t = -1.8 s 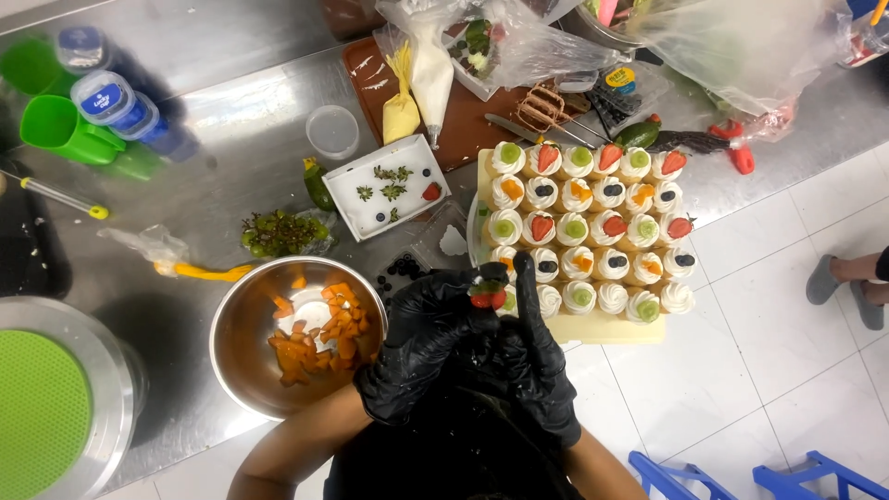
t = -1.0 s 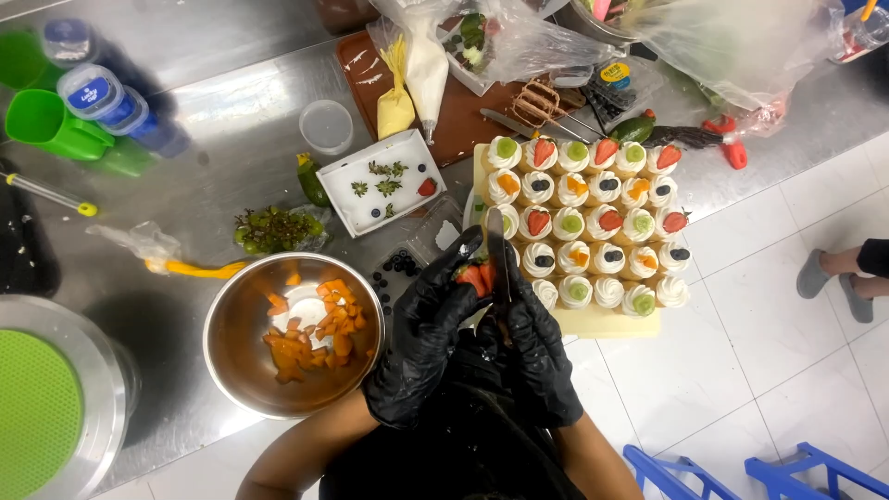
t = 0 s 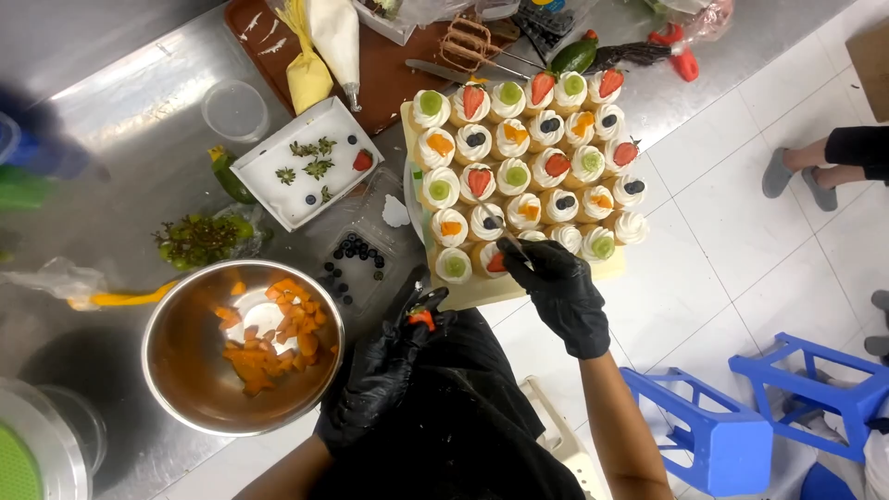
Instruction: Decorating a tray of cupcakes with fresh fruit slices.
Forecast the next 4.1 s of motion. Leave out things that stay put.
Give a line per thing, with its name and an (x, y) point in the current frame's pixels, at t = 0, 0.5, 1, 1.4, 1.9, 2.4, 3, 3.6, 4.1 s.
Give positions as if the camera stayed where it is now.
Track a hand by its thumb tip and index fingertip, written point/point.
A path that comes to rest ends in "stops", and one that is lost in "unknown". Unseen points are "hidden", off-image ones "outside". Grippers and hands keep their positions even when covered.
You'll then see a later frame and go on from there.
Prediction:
small knife with wooden handle: (511, 242) (485, 301) (592, 233) (563, 209) (631, 239) (579, 271) (409, 241) (426, 270) (443, 274)
strawberry half: (421, 318) (444, 337) (568, 243) stops
strawberry piece with leafy top: (363, 161) (363, 161) (363, 161) (363, 161) (363, 153) (356, 137) (393, 223) (409, 263) (423, 278)
left hand: (415, 341)/(420, 320) (424, 363)/(430, 338) (443, 341)/(446, 286) (349, 271)/(338, 221) (363, 156)/(362, 125) (364, 148)/(353, 112) (381, 240)/(386, 204) (416, 289)/(410, 238) (425, 307)/(419, 257)
right hand: (510, 264)/(507, 246) (489, 327)/(495, 299) (572, 244)/(577, 230) (568, 238)/(575, 234) (611, 261)/(625, 236) (561, 282)/(574, 242) (429, 295)/(438, 219) (442, 319)/(453, 243) (444, 320)/(454, 254)

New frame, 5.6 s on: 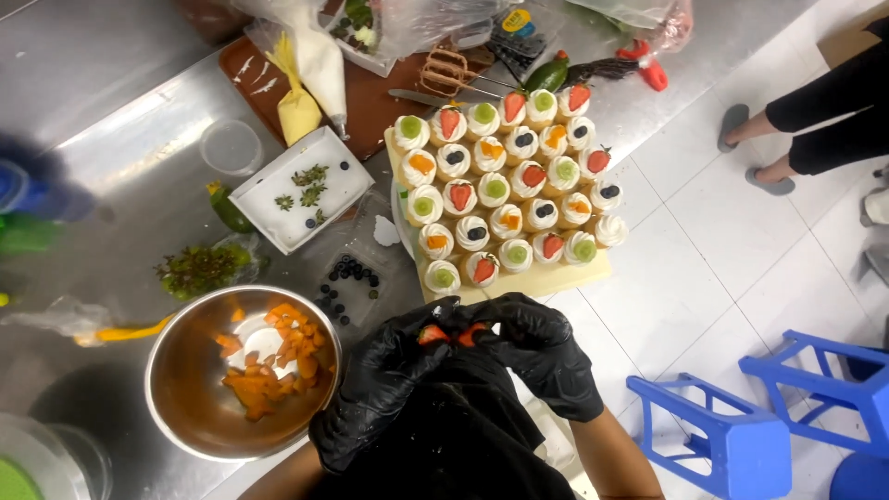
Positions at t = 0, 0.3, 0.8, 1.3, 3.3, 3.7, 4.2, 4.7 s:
small knife with wooden handle: hidden (680, 206) (621, 203) (688, 295) (596, 124) stops
strawberry piece with leafy top: (432, 335) (409, 306) (351, 280) (316, 190) (323, 152) stops
strawberry half: (472, 335) (634, 238) (619, 236) (607, 221) stops
left hand: (446, 348)/(448, 309) (419, 323)/(416, 280) (358, 297)/(344, 256) (312, 191)/(302, 171) unknown
right hand: (480, 342)/(478, 314) (636, 247)/(640, 233) (621, 235)/(621, 222) (670, 291)/(665, 280) (604, 165)/(619, 130) (583, 262)/(573, 242) (468, 267)/(464, 253) (474, 262)/(465, 251)

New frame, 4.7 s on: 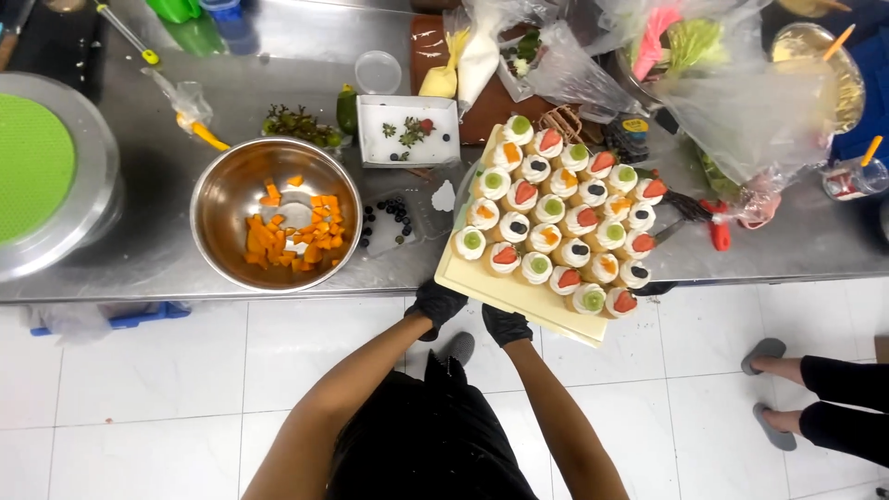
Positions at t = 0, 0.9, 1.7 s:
left hand: (467, 285)/(470, 273) (463, 293)/(460, 287) (420, 341)/(418, 314)
right hand: (489, 298)/(487, 284) (499, 297)/(482, 295) (525, 374)/(518, 356)

